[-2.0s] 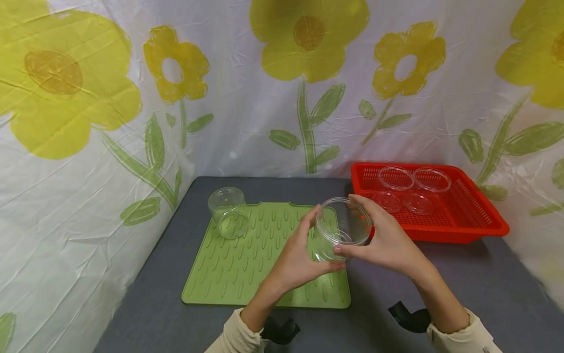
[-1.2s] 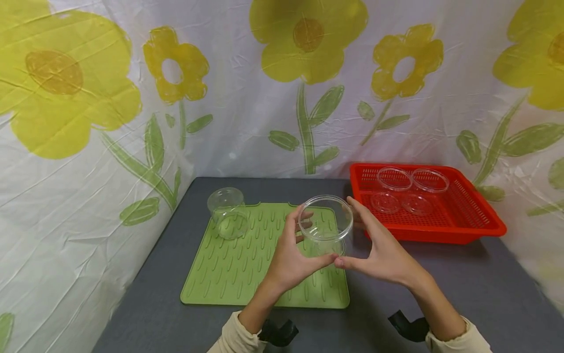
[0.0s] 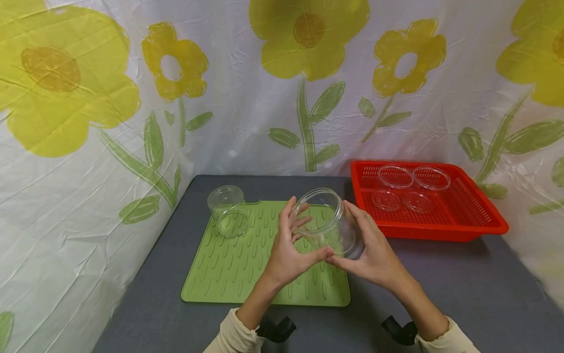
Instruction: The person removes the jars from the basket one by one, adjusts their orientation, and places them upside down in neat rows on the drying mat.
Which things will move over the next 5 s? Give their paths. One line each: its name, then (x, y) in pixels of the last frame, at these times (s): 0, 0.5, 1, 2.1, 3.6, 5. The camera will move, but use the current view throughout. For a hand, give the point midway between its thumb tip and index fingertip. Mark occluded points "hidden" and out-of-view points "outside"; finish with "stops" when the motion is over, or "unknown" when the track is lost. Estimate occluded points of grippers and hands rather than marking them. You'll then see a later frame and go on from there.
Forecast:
clear plastic jar: (326, 223) (325, 226) (323, 232) (319, 233) (328, 238) (321, 246)
left hand: (307, 219) (308, 216) (313, 218) (307, 223) (300, 224) (319, 248)
right hand: (330, 230) (329, 233) (326, 239) (330, 239) (342, 226) (319, 236)

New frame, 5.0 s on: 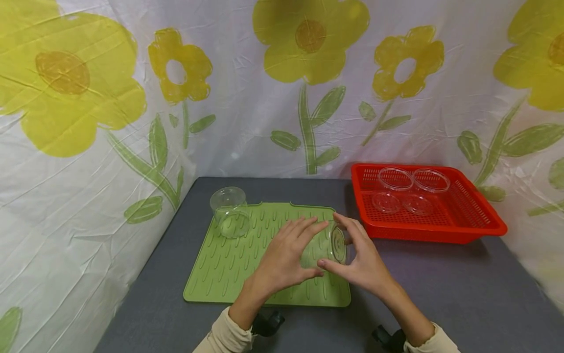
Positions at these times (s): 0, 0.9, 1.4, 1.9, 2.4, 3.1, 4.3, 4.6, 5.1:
clear plastic jar: (323, 246) (320, 238) (323, 229) (319, 227) (315, 225) (292, 219) (274, 211) stops
left hand: (321, 248) (312, 238) (311, 233) (296, 233) (258, 235) (228, 246) stops
right hand: (320, 236) (321, 234) (325, 229) (318, 225) (314, 220) (294, 209) (272, 201) stops

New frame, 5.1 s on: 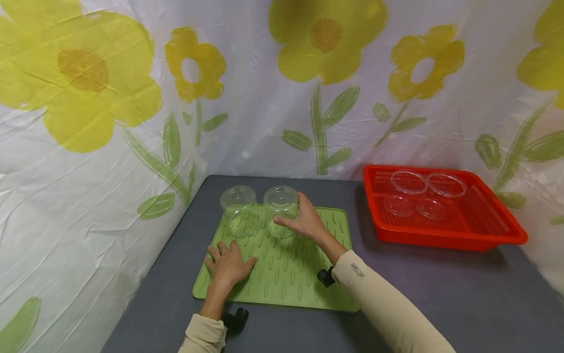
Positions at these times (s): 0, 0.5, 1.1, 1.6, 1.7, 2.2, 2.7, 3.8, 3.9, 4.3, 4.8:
right hand: (281, 204) (294, 201) (327, 190) (356, 180) (361, 179) (383, 176) (401, 177) (404, 177) (404, 178) (402, 177) (404, 185)

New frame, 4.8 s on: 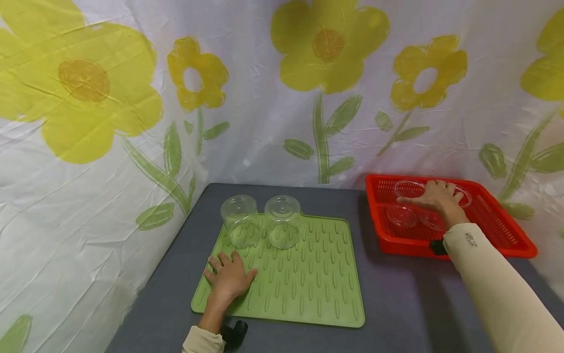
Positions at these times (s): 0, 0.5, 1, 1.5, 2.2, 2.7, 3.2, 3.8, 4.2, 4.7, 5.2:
clear plastic jar: (406, 204) (406, 203) (406, 204) (405, 198) (404, 196) (402, 198) (403, 198) (397, 203) (382, 211) (361, 233) (347, 245)
right hand: (409, 194) (410, 197) (409, 192) (404, 187) (404, 184) (403, 185) (402, 187) (395, 192) (379, 202) (357, 223) (343, 237)

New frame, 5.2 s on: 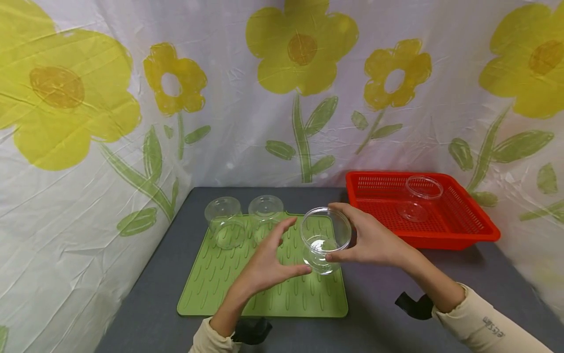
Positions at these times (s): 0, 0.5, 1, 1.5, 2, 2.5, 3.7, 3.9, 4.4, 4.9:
clear plastic jar: (325, 238) (318, 243) (314, 245) (314, 246) (307, 238) (311, 240) (312, 244) (313, 246) (313, 256) (312, 257)
right hand: (321, 231) (314, 236) (310, 237) (312, 236) (318, 236) (315, 238) (314, 243) (316, 246) (313, 257) (312, 259)

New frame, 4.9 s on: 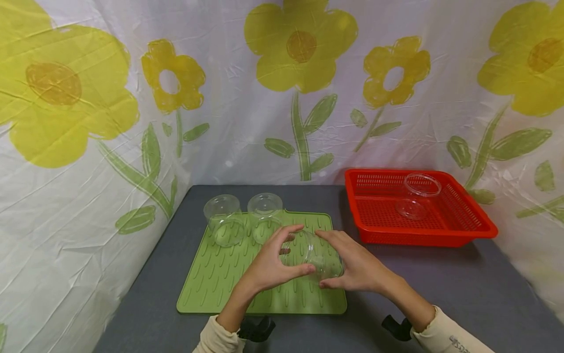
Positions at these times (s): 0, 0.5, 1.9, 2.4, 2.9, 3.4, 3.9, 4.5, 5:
clear plastic jar: (311, 255) (310, 253) (318, 243) (319, 243) (320, 251) (320, 253) (319, 254) (316, 250) (315, 242)
left hand: (305, 244) (299, 241) (291, 233) (292, 236) (308, 249) (311, 256) (312, 256) (309, 250) (305, 244)
right hand: (311, 256) (311, 252) (326, 234) (327, 235) (316, 245) (312, 246) (311, 247) (313, 242) (318, 235)

